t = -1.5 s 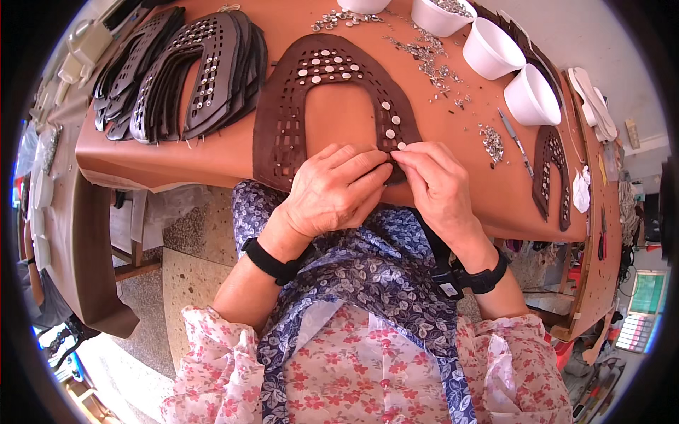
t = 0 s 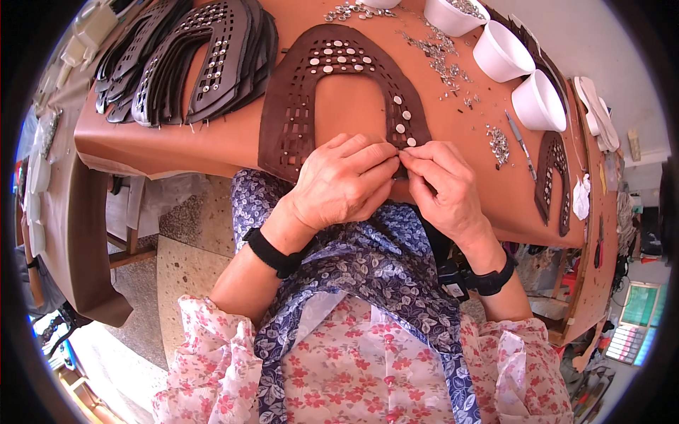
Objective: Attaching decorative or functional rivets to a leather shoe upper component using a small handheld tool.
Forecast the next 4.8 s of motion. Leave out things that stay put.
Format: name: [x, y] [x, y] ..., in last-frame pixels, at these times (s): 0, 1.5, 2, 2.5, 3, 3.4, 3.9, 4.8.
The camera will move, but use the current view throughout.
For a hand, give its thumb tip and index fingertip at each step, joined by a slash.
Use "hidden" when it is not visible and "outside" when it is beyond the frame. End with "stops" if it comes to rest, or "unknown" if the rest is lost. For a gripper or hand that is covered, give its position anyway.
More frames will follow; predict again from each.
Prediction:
brown U-shaped leather shoe upper: [342, 59] [349, 69] [360, 78] [361, 74] [361, 74] [361, 74] [361, 74] [367, 72]
round silver rivet cap: [401, 152] [421, 167] [438, 171] stops
left hand: [381, 180]/[396, 162] [399, 194]/[405, 181] [353, 149]/[348, 119] [355, 156]/[352, 125] [352, 155]/[349, 125] [347, 138]/[345, 113] [348, 125]/[351, 103] [317, 109]/[331, 100]
right hand: [413, 168]/[404, 158] [433, 183]/[429, 165] [425, 96]/[421, 87] [375, 28]/[373, 23] [361, 27]/[359, 16] [336, 203]/[298, 190] [426, 208]/[429, 202] [352, 126]/[350, 117]

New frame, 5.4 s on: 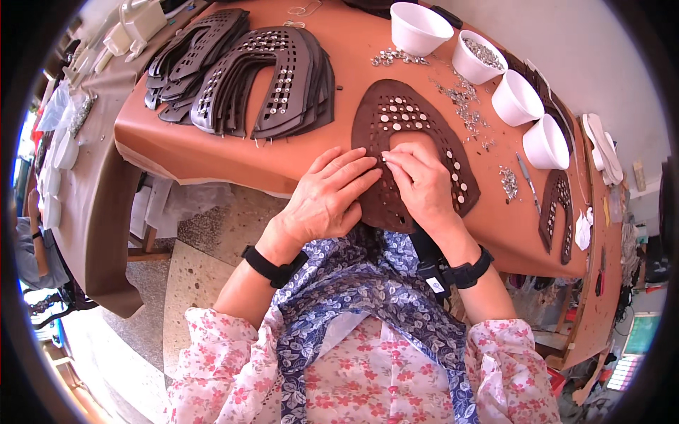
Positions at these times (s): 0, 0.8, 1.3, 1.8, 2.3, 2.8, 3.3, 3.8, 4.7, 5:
round silver rivet cap: [384, 156] [379, 157] [376, 140] stops
round silver rivet cap: hidden hidden hidden hidden [400, 99] [394, 156] [400, 162] [401, 160] [362, 157] [362, 156]
left hand: [349, 203]/[376, 173] [357, 198]/[375, 173] [346, 181]/[369, 164] [343, 180]/[367, 163] [368, 306]/[463, 318] [382, 360]/[453, 361] [388, 381]/[439, 373] [321, 209]/[338, 170] [341, 202]/[366, 171] [347, 201]/[365, 171]
right hand: [390, 164]/[387, 155] [394, 184]/[386, 165] [411, 80]/[408, 77] [388, 67]/[390, 66] [418, 118]/[417, 109] [408, 165]/[408, 160] [411, 167]/[408, 157] [408, 168]/[407, 160] [378, 174]/[374, 163] [380, 180]/[373, 166]

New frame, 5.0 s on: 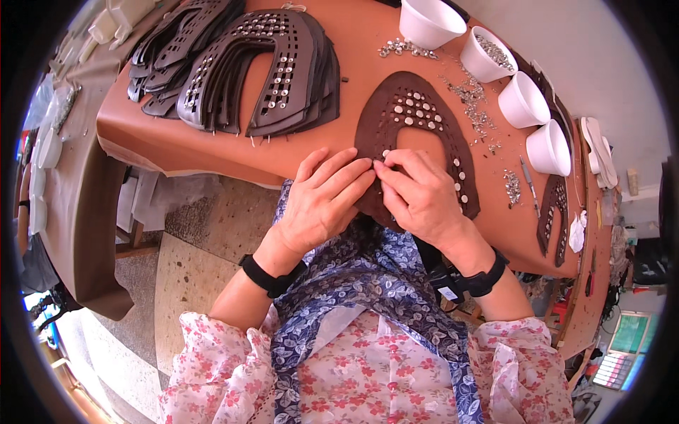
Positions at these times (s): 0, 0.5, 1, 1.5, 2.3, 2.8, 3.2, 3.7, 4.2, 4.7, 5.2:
brown U-shaped leather shoe upper: [416, 109] [417, 108] [417, 108] [417, 108] [420, 101] [421, 100] [422, 100] [419, 95] [419, 95] [419, 95] [424, 98]
round silver rivet cap: [376, 163] [386, 144] stops
round silver rivet cap: hidden hidden hidden hidden hidden hidden hidden hidden hidden [383, 74] [383, 160]
left hand: [348, 201]/[370, 172] [346, 191]/[374, 167] [347, 194]/[374, 169] [350, 188]/[375, 164] [359, 188]/[382, 170] [365, 188]/[381, 164] [367, 189]/[382, 165] [365, 192]/[378, 166] [366, 198]/[377, 169] [364, 190]/[377, 166] [361, 184]/[373, 169]
right hand: [385, 181]/[379, 167] [416, 78]/[411, 74] [396, 56]/[402, 54] [397, 54]/[399, 51] [396, 162]/[395, 156] [396, 161]/[392, 154] [397, 174]/[391, 162] [406, 130]/[405, 128] [380, 58]/[388, 59] [384, 80]/[386, 74] [388, 164]/[388, 158]

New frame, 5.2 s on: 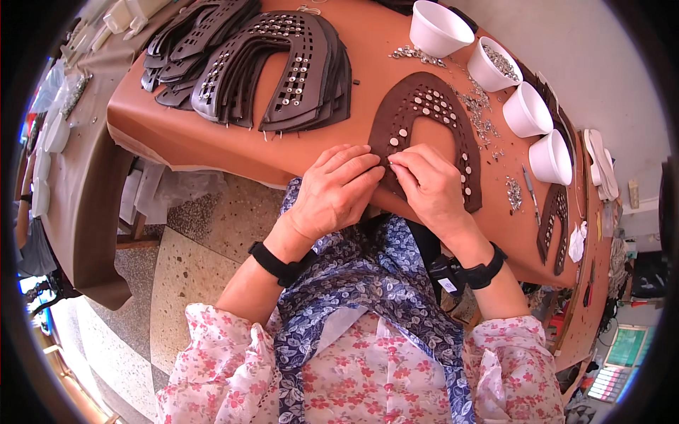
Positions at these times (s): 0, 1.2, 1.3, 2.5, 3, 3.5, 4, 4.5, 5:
round silver rivet cap: hidden hidden hidden [400, 64] [406, 177] [394, 178] stops
left hand: [368, 184]/[379, 170] [370, 186]/[377, 170] [370, 187]/[377, 170] [379, 198]/[394, 171] [375, 200]/[389, 185] stops
right hand: [395, 166]/[394, 160] [398, 176]/[390, 161] [401, 172]/[391, 156] [401, 66]/[403, 62] [409, 181]/[409, 174] [400, 185]/[401, 179] [401, 190]/[400, 183] [402, 194]/[399, 185] [401, 198]/[396, 183]

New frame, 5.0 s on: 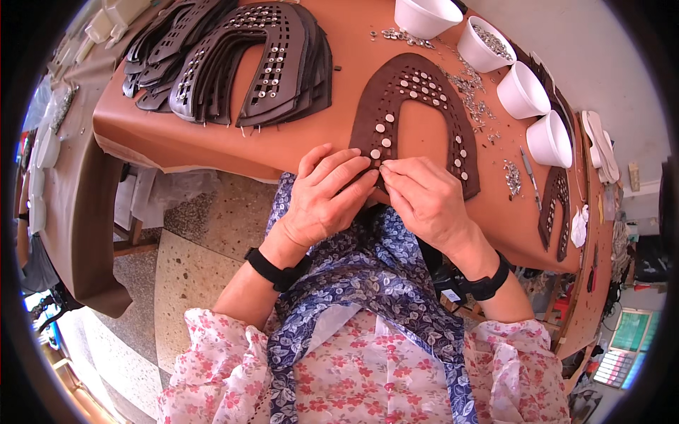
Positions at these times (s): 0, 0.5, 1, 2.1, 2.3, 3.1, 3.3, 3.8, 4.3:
brown U-shaped leather shoe upper: [419, 86] [422, 86] [421, 92] [428, 106] stops
slim gray metal hand tool: [529, 175] [529, 175] [529, 175] [529, 175] [529, 175] [521, 175] [520, 174] [513, 178] [514, 175]
round silver rivet cap: [465, 176] [465, 176] hidden [446, 213] stops
round silver rivet cap: [389, 118] [389, 118] [387, 124] [382, 136] stops
round silver rivet cap: [380, 128] [380, 128] [378, 134] [371, 146] stops
round silver rivet cap: [386, 142] [386, 142] [383, 149] [374, 161] stops
round silver rivet cap: [376, 154] [376, 154] [373, 160] [362, 173] stops
round silver rivet cap: [382, 166] [381, 166] [372, 171] [371, 191] stops
left hand: [363, 189]/[373, 174] [361, 182]/[369, 169] [350, 183]/[357, 177] [399, 207]/[449, 177] [395, 211]/[445, 179] [407, 210]/[447, 178] stops
right hand: [391, 187]/[385, 171] [395, 200]/[392, 174] [433, 212]/[445, 186] [435, 230]/[438, 213] [446, 230]/[452, 215] [523, 178]/[527, 168] [521, 178]/[524, 169] [520, 176]/[520, 167] [515, 177]/[517, 167]

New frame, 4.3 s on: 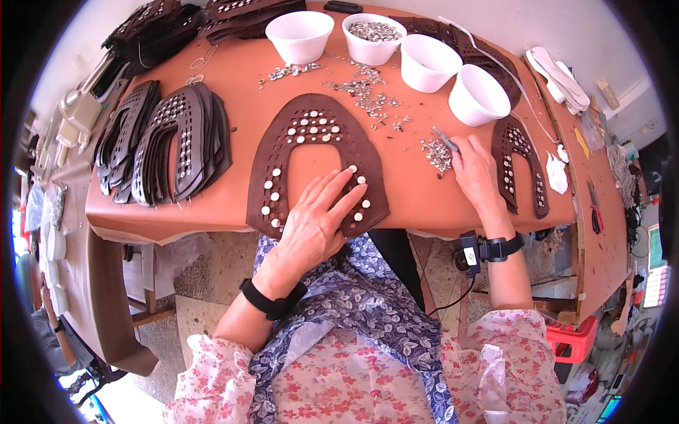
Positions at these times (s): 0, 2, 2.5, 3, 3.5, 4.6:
brown U-shaped leather shoe upper: [313, 128] [313, 128] [313, 128] [313, 128] [322, 142] [321, 144]
slim gray metal hand tool: [454, 149] [426, 145] [424, 151] [408, 189] [393, 192] [389, 203]
round silver rivet cap: [359, 216] [359, 216] [359, 216] [363, 210] [362, 236] [351, 242]
round silver rivet cap: [275, 196] [275, 196] [275, 196] [274, 196] [276, 210] [270, 208]
round silver rivet cap: [276, 223] [276, 223] [276, 223] [274, 222] [274, 237] [266, 234]
left hand: [343, 224]/[361, 185] [348, 227]/[361, 189] [337, 219]/[362, 185] [336, 211]/[350, 190] [338, 231]/[352, 224] [341, 217]/[362, 185]
right hand: [455, 151]/[454, 140] [433, 146]/[421, 127] [425, 153]/[410, 132] [407, 193]/[394, 167] [393, 200]/[382, 167] [389, 209]/[378, 177]

